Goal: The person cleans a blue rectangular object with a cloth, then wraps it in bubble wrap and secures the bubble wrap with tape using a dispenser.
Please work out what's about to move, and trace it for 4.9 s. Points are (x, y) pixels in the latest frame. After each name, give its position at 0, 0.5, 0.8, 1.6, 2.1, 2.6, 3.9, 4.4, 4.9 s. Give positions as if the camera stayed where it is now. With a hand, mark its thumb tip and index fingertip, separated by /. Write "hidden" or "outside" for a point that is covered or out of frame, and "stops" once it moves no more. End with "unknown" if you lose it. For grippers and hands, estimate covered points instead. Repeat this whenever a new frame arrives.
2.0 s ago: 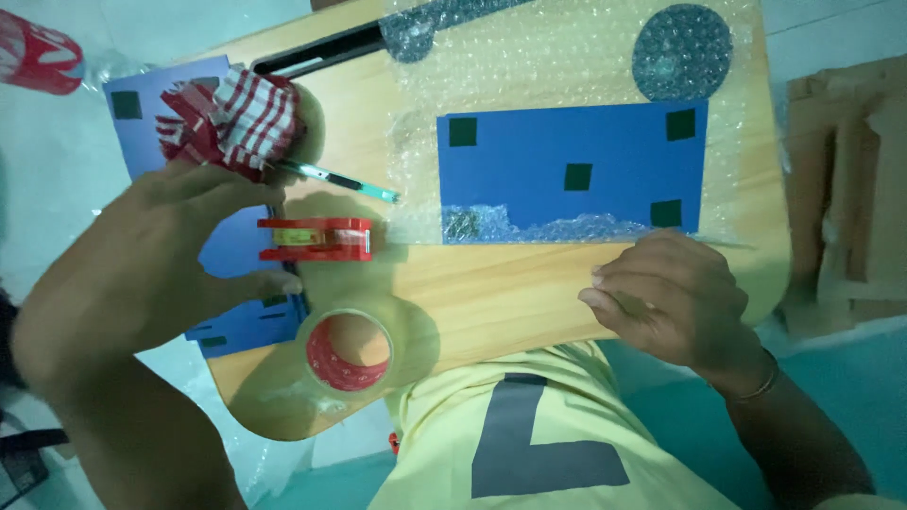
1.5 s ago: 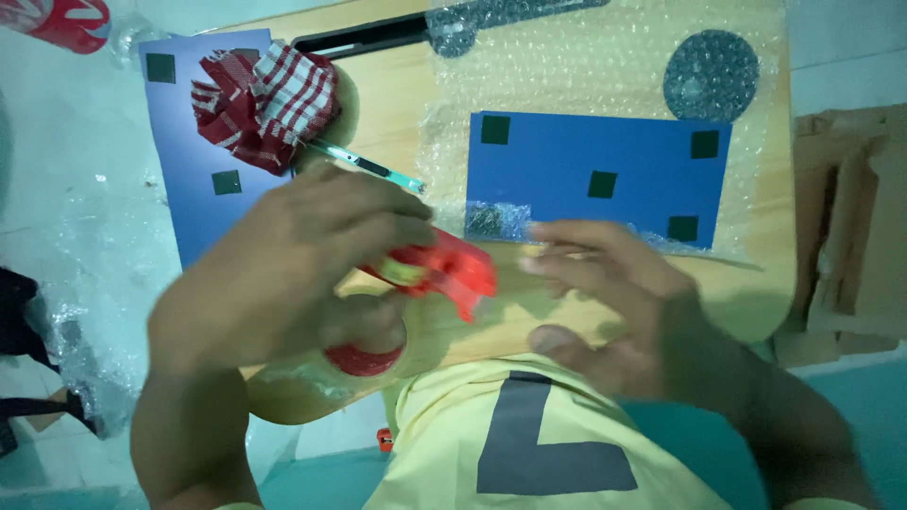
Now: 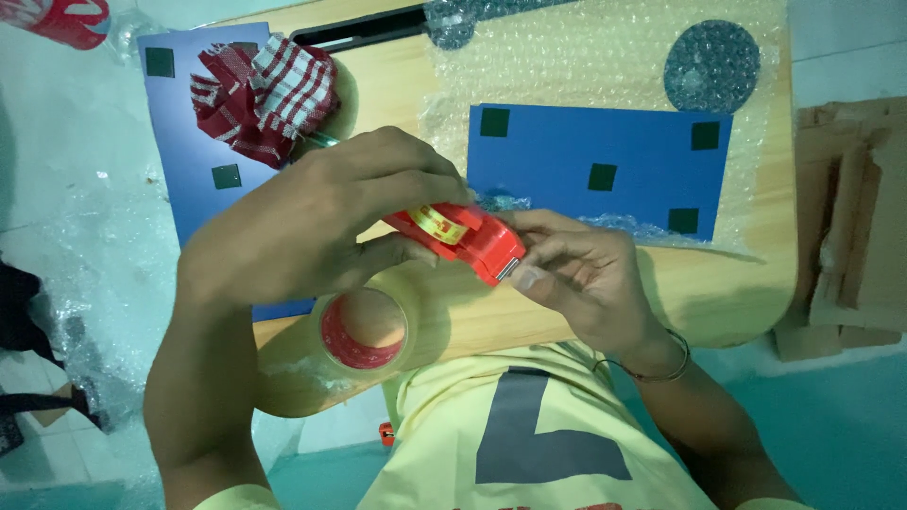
red tape dispenser: (459, 237) (469, 238) (473, 248) (390, 210) (368, 201) stops
left hand: (427, 251)/(469, 198) (445, 257)/(480, 200) (445, 263)/(482, 200) (435, 251)/(439, 183) (517, 272)/(519, 288) (536, 296)/(534, 271) (562, 305)/(584, 252) (586, 253)/(604, 252) (633, 214)/(654, 193)
right hand: (517, 272)/(507, 270) (528, 272)/(515, 263) (541, 256)/(528, 271) (549, 287)/(551, 272) (520, 308)/(528, 288) (535, 306)/(532, 282) (556, 308)/(645, 277) (659, 262)/(698, 213) (633, 222)/(661, 189)

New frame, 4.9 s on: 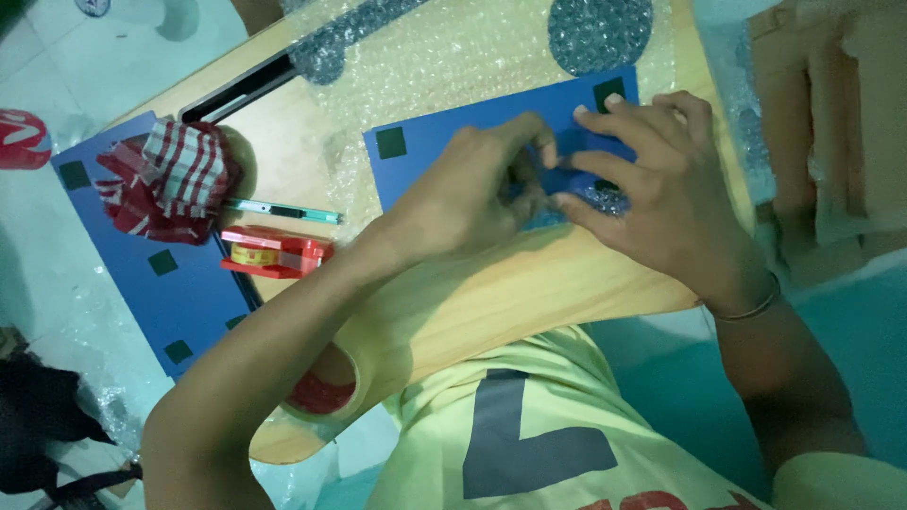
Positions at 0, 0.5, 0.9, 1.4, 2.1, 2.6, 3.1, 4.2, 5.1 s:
red tape dispenser: (275, 254) (275, 254) (275, 254) (275, 254) (275, 254) (275, 254) (275, 254) (249, 274) (312, 296)
left hand: (538, 198)/(549, 173) (522, 188)/(537, 169) (543, 198)/(545, 176) (530, 201)/(543, 173) (526, 188)/(505, 143) (519, 163)/(503, 138) (518, 139)/(491, 132) (243, 304)/(230, 245) (275, 328)/(279, 277)
right hand: (554, 201)/(570, 161) (554, 200)/(568, 161) (558, 201)/(574, 161) (552, 195)/(569, 168) (553, 202)/(563, 166) (554, 196)/(561, 170) (618, 232)/(618, 154) (495, 284)/(485, 244) (380, 327)/(394, 334)

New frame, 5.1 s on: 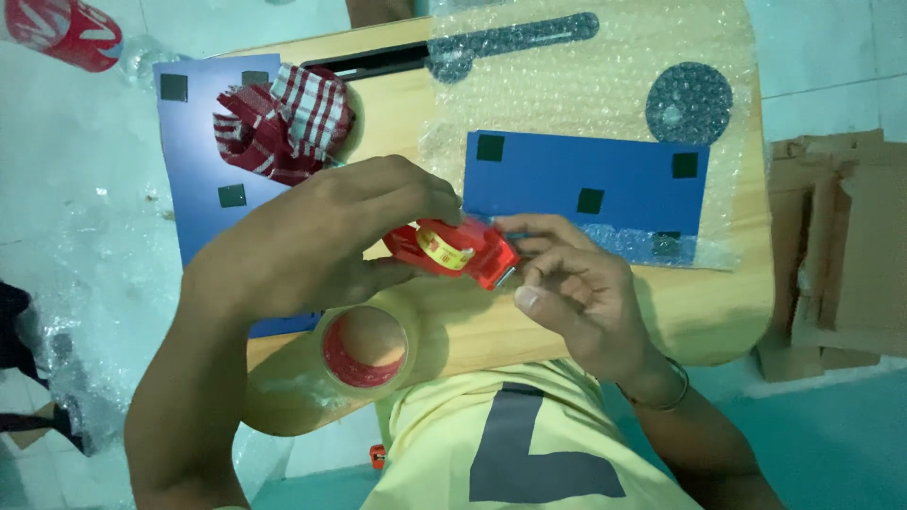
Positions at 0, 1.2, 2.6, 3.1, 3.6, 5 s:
red tape dispenser: (453, 249) (471, 270) (498, 259) (509, 269) (403, 211) (328, 213)
left hand: (414, 269)/(453, 221) (438, 285)/(476, 233) (467, 262)/(521, 260) (457, 258)/(528, 263) (394, 234)/(418, 197) (571, 303)/(583, 300)
right hand: (520, 288)/(518, 300) (534, 311)/(536, 307) (555, 290)/(540, 279) (555, 290)/(544, 279) (600, 280)/(592, 271) (583, 315)/(577, 308)

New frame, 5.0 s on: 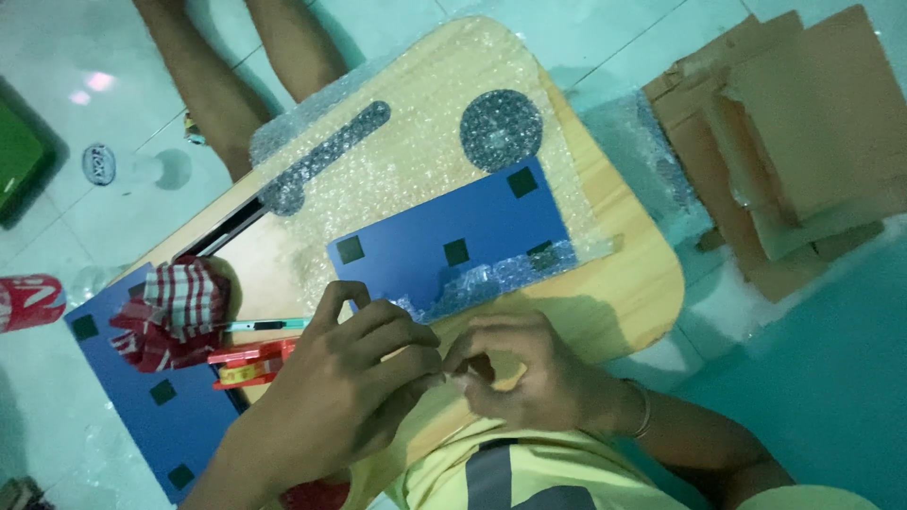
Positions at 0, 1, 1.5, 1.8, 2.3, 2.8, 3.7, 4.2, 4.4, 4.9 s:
blue rectangular panel with black pads: (452, 244) (452, 244) (452, 244) (452, 244) (452, 244) (452, 244) (452, 244) (423, 261) (425, 262) (435, 281)
bubble wrap sheet: (411, 163) (411, 163) (411, 163) (411, 163) (411, 163) (411, 163) (411, 163) (397, 171) (399, 170) (413, 192)
left hand: (433, 375)/(440, 369) (549, 247)/(525, 255) (558, 245)/(522, 254) (530, 243)/(511, 231) (537, 222)/(533, 188) (523, 188)/(498, 168) (399, 416)/(370, 347) (377, 370)/(370, 302) (353, 369)/(339, 315) (348, 377)/(344, 331)
right hand: (453, 378)/(444, 374) (572, 240)/(570, 205) (574, 241)/(572, 197) (573, 241)/(572, 195) (565, 246)/(565, 190) (557, 242)/(554, 187) (481, 362)/(456, 280) (507, 350)/(485, 260) (521, 334)/(504, 277) (547, 319)/(519, 297)

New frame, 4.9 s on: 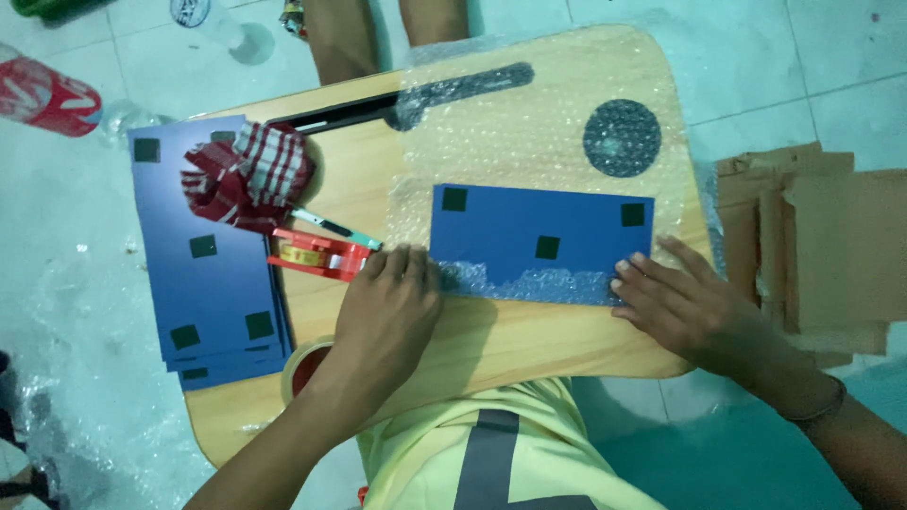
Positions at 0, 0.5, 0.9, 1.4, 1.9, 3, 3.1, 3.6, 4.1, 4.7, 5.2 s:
blue rectangular panel with black pads: (541, 244) (543, 249) (544, 252) (543, 256) (572, 266) (561, 282) (560, 282) (558, 285) (568, 283) (568, 283) (557, 285)
bubble wrap sheet: (539, 156) (539, 163) (539, 164) (539, 164) (542, 163) (556, 211) (557, 209) (557, 213) (568, 214) (573, 218) (562, 285)
left hand: (410, 303)/(426, 258) (409, 300)/(421, 264) (438, 335)/(466, 281) (448, 310)/(471, 289) (454, 310)/(504, 252) (457, 228)/(491, 215) (459, 231)/(489, 217) (451, 233)/(482, 226) (482, 244)/(534, 141) (489, 204)/(521, 117) (466, 313)/(459, 308)
right hand: (621, 319)/(613, 288) (625, 330)/(626, 294) (627, 319)/(627, 286) (642, 324)/(624, 303) (704, 281)/(694, 253) (672, 248)/(655, 239) (667, 248)/(659, 238) (655, 260)/(647, 239) (663, 222)/(684, 103) (660, 224)/(668, 142) (660, 358)/(653, 332)

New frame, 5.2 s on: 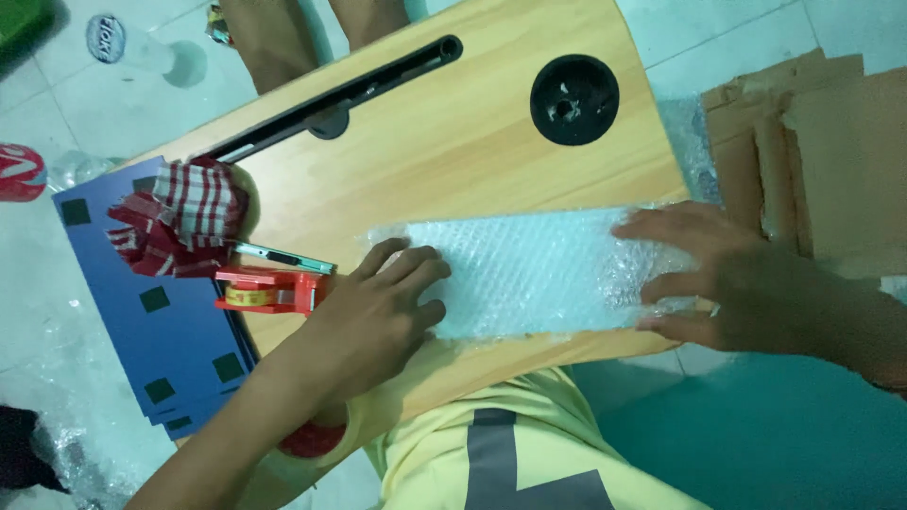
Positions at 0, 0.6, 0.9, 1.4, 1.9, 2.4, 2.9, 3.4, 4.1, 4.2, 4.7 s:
red tape dispenser: (269, 290) (269, 290) (269, 290) (269, 290) (269, 290) (269, 290) (269, 290) (198, 320) (138, 351) (135, 348) outside
blue rectangular panel with black pads: (527, 273) (529, 262) (521, 246) (514, 246) (526, 243) (512, 243) (496, 256) (475, 243) stops
bubble wrap sheet: (531, 273) (524, 264) (511, 247) (515, 244) (530, 240) (508, 245) (487, 260) (449, 256) stops
left hand: (432, 322)/(424, 316) (412, 330)/(431, 320) (377, 299)/(391, 271) (352, 247)/(379, 221) (363, 228)/(390, 200) (366, 215)/(374, 217) (350, 224)/(361, 201) (240, 305)/(243, 249) (213, 299)/(255, 277) (222, 295)/(254, 276) (222, 298)/(200, 254)
right hand: (649, 332)/(640, 305) (638, 331)/(628, 302) (693, 300)/(663, 265) (673, 208)/(659, 175) (669, 178)/(652, 171) (624, 189)/(632, 161) (598, 185)/(586, 140) (291, 332)/(282, 262) (252, 314)/(272, 291) (264, 300)/(274, 282) (279, 253)/(279, 272)

